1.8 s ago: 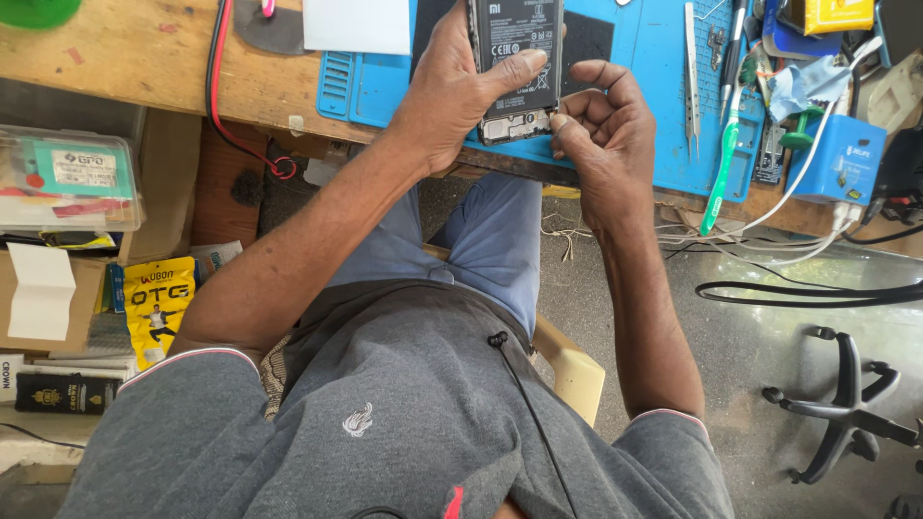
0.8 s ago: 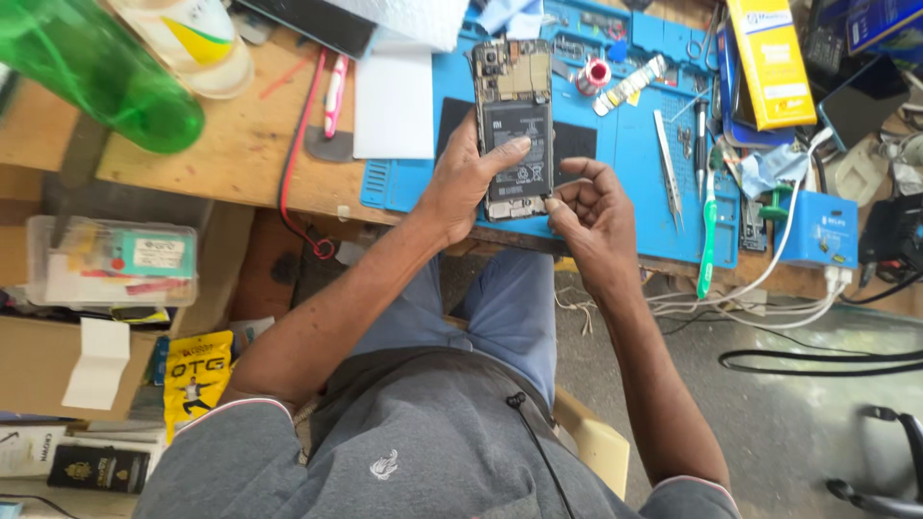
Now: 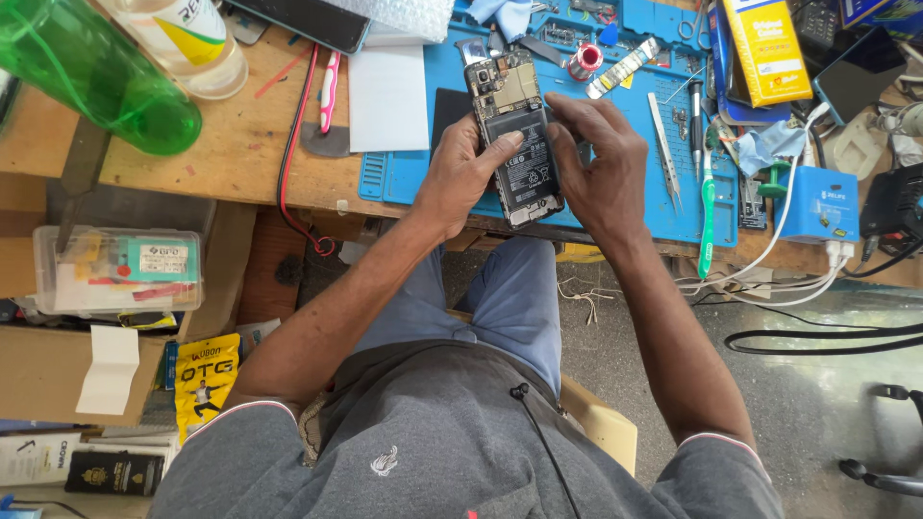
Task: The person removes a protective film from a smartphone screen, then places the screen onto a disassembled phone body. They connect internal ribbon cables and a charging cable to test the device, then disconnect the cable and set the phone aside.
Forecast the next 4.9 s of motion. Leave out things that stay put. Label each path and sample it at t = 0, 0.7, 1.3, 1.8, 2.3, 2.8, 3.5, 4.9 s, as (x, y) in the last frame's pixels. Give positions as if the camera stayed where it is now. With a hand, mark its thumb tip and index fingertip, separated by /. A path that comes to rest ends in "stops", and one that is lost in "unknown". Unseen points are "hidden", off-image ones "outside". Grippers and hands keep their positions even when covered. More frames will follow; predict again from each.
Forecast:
disassembled smartphone body: (515, 136) (513, 140) (513, 130) (531, 131) stops
flat black ribbon cable: (541, 48) (541, 48) (541, 48) (541, 48) (538, 40) (541, 11) (551, 78) (540, 120)
left hand: (517, 137)/(527, 122) (519, 146)/(529, 136) (510, 138)/(507, 111) (463, 77)/(472, 41) (476, 36)/(489, 22) outside (497, 48)/(480, 41) (484, 144)/(500, 106)
right hand: (556, 126)/(554, 95) (551, 141)/(536, 106) (516, 196)/(544, 98) (559, 180)/(539, 107) (553, 62)/(553, 54) (575, 23)/(558, 8) (589, 83)/(583, 72) (569, 114)/(564, 102)

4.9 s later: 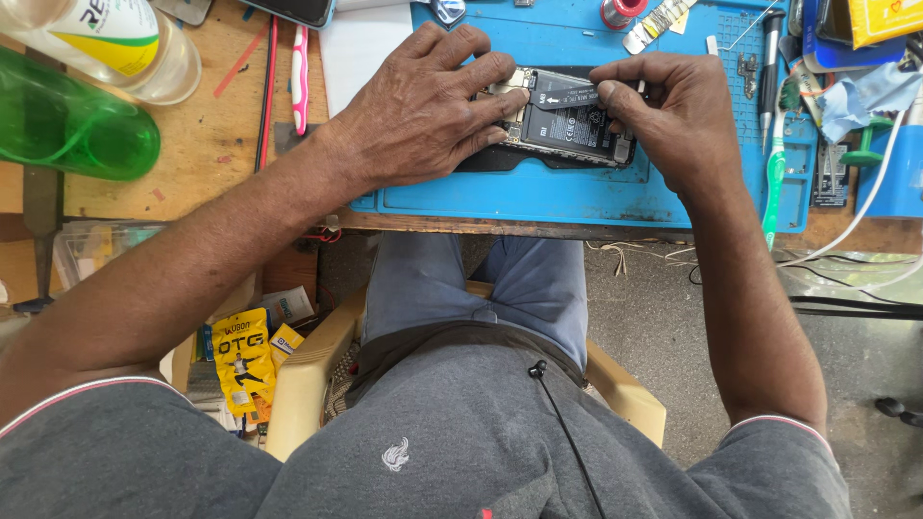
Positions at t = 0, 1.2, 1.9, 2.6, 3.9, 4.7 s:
disassembled smartphone body: (560, 120) (590, 138) stops
flat black ribbon cable: (565, 98) (576, 102) (576, 102) (576, 102) (615, 114) hidden
small charging port circuit board: hidden outside (564, 5) (634, 102) (660, 106) (658, 115)
left hand: (496, 141)/(514, 92) outside outside/(540, 1) (591, 97)/(588, 93) (622, 98)/(642, 63) (632, 115)/(620, 77)
right hand: (603, 91)/(597, 74) (682, 145)/(688, 125) (687, 143)/(692, 123) (650, 107)/(669, 66) (669, 133)/(678, 114) (658, 136)/(675, 118)

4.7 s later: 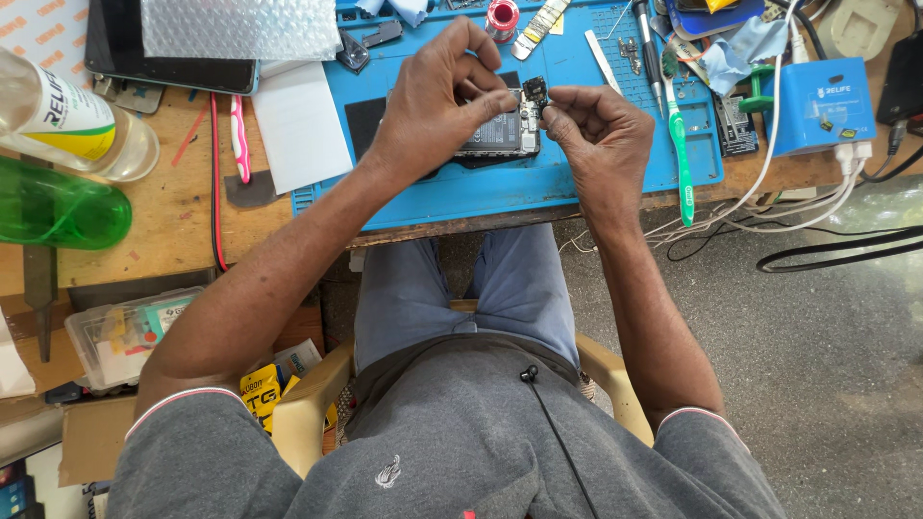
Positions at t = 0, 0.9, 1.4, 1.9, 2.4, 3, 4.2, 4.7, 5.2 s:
disassembled smartphone body: (485, 128) (485, 128) (485, 124) (481, 120) (478, 122) (472, 119) (484, 199) (496, 307) (489, 312)
flat black ribbon cable: hidden (488, 95) (488, 96) (500, 100) (505, 101) (488, 102) hidden (488, 309) (483, 323)
small charging port circuit board: (535, 94) (532, 98) (533, 100) (532, 102) (529, 102) (529, 101) (547, 132) (507, 247) (500, 258)
left hand: (511, 98)/(488, 68) (476, 56)/(477, 33) (488, 95)/(481, 82) (502, 134)/(497, 89) (506, 161)/(502, 97) (489, 173)/(487, 71) (510, 191)/(525, 135) (500, 281)/(504, 257) (495, 282)/(493, 268)
right hand: (545, 112)/(554, 94) (545, 116)/(548, 97) (553, 115)/(551, 101) (548, 116)/(546, 103) (534, 124)/(535, 108) (533, 122)/(536, 105) (563, 146)/(567, 112) (519, 253)/(516, 233) (509, 268)/(506, 245)

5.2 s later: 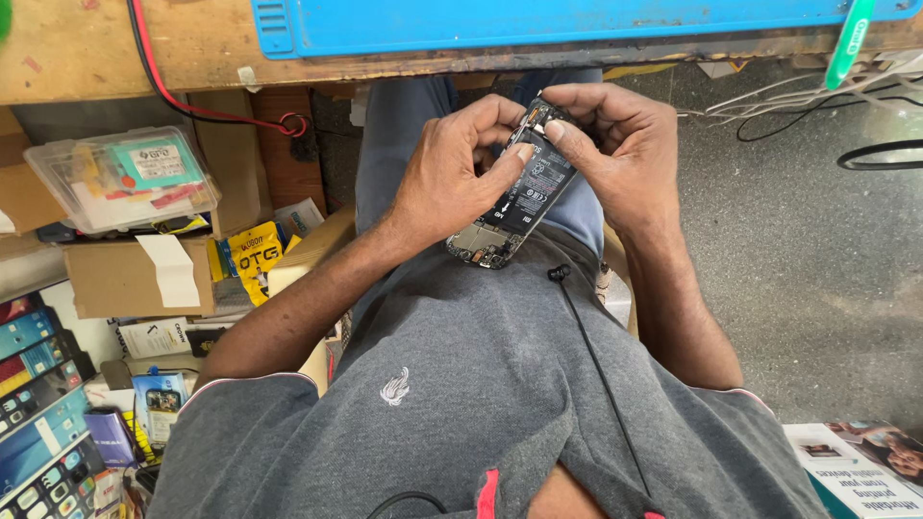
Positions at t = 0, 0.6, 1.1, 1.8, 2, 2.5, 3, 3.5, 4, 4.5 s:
small charging port circuit board: (539, 115) (542, 120) (539, 123) (544, 135) (542, 127) (540, 121) (539, 119) (545, 122) stops
left hand: (529, 149)/(529, 128) (533, 151)/(526, 132) (531, 155)/(530, 136) (535, 167)/(529, 150) (531, 158)/(532, 130) (528, 158)/(533, 125) (533, 157)/(535, 124) (533, 157)/(535, 127) (538, 157)/(542, 132) (542, 151)/(543, 131)
right hand: (549, 132)/(551, 98) (548, 138)/(550, 100) (545, 138)/(558, 78) (555, 137)/(553, 122) (557, 140)/(567, 104) (556, 140)/(557, 113) (557, 140)/(555, 113) (561, 134)/(566, 101) (560, 131)/(559, 117) (559, 130)/(558, 118)

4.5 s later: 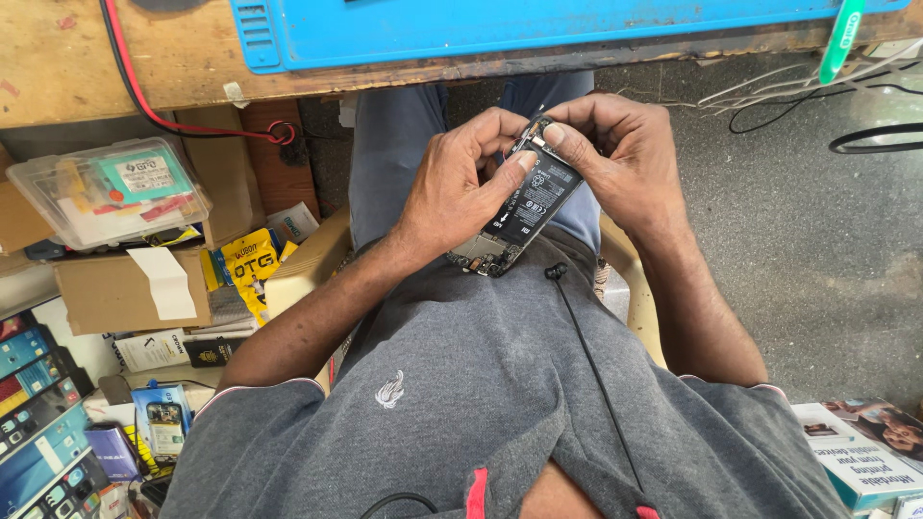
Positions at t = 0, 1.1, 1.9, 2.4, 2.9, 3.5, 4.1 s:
disassembled smartphone body: (521, 198) (527, 191) (536, 183) (509, 200) (515, 209) (521, 199) (531, 203)
flat black ribbon cable: (508, 208) (512, 192) (512, 171) (490, 190) (500, 203) (508, 196) (520, 197)
small charging port circuit board: (538, 131) (550, 121) (531, 86) (508, 114) (515, 128) (520, 126) (535, 133)
white charging cable: (786, 94) (786, 94) (786, 94) (799, 91) (692, 121) (694, 181) (745, 130)
left hand: (533, 157)/(534, 136) (551, 132)/(547, 121) (531, 102)/(538, 94) (505, 123)/(516, 116) (511, 140)/(519, 135) (517, 131)/(521, 127) (531, 138)/(537, 139)
right hand: (550, 134)/(548, 123) (575, 133)/(566, 123) (872, 115)/(847, 109) (832, 118)/(855, 88) (747, 108)/(765, 86) (695, 200)/(689, 209) (734, 161)/(755, 143)

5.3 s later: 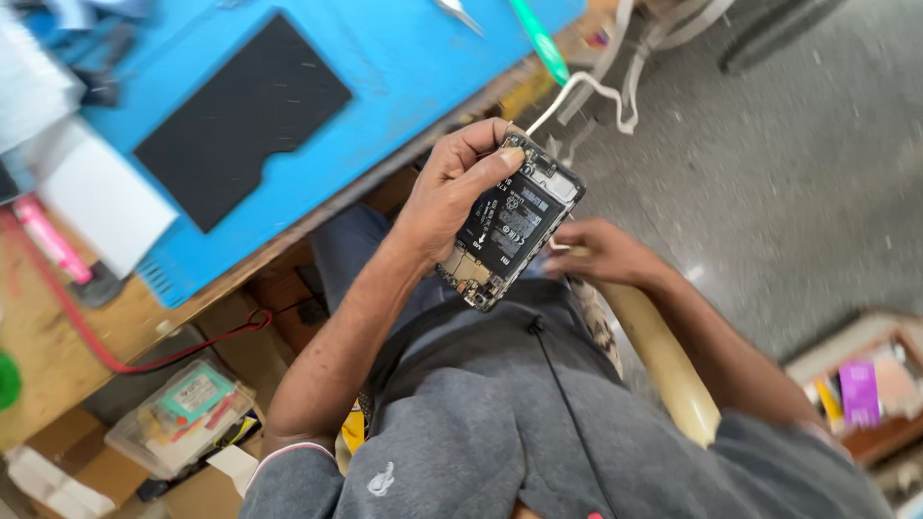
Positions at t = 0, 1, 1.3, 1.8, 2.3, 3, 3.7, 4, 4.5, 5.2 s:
disassembled smartphone body: (509, 225) (460, 260) (444, 263) (462, 258) (487, 250) (424, 253) (433, 281) (430, 285) (430, 293) (431, 296)
flat black ribbon cable: (487, 218) (439, 256) (424, 259) (445, 254) (465, 238) (405, 245) (411, 293) (408, 297) (414, 290) (422, 283)
small charging port circuit board: (525, 153) (463, 196) (438, 201) (466, 207) (500, 176) (423, 182) (446, 233) (448, 235) (454, 241) (462, 234)
white charging cable: (577, 79) (493, 97) (474, 108) (661, 136) (524, 111) (540, 195) (484, 231) (482, 236) (483, 247) (505, 203)
left hand: (518, 157)/(527, 165) (459, 198)/(467, 199) (436, 205)/(443, 203) (460, 210)/(471, 207) (490, 184)/(511, 180) (418, 186)/(436, 183) (445, 239)/(452, 241) (447, 243)/(451, 245) (457, 248)/(457, 246) (457, 231)/(466, 238)
right hand: (551, 260)/(535, 229) (619, 232)/(604, 200) (562, 116)/(560, 92) (643, 161)/(631, 164) (509, 283)/(490, 254) (826, 173)/(837, 156) (500, 239)/(484, 220) (500, 243)/(482, 226) (507, 253)/(485, 241) (479, 287)/(443, 283)

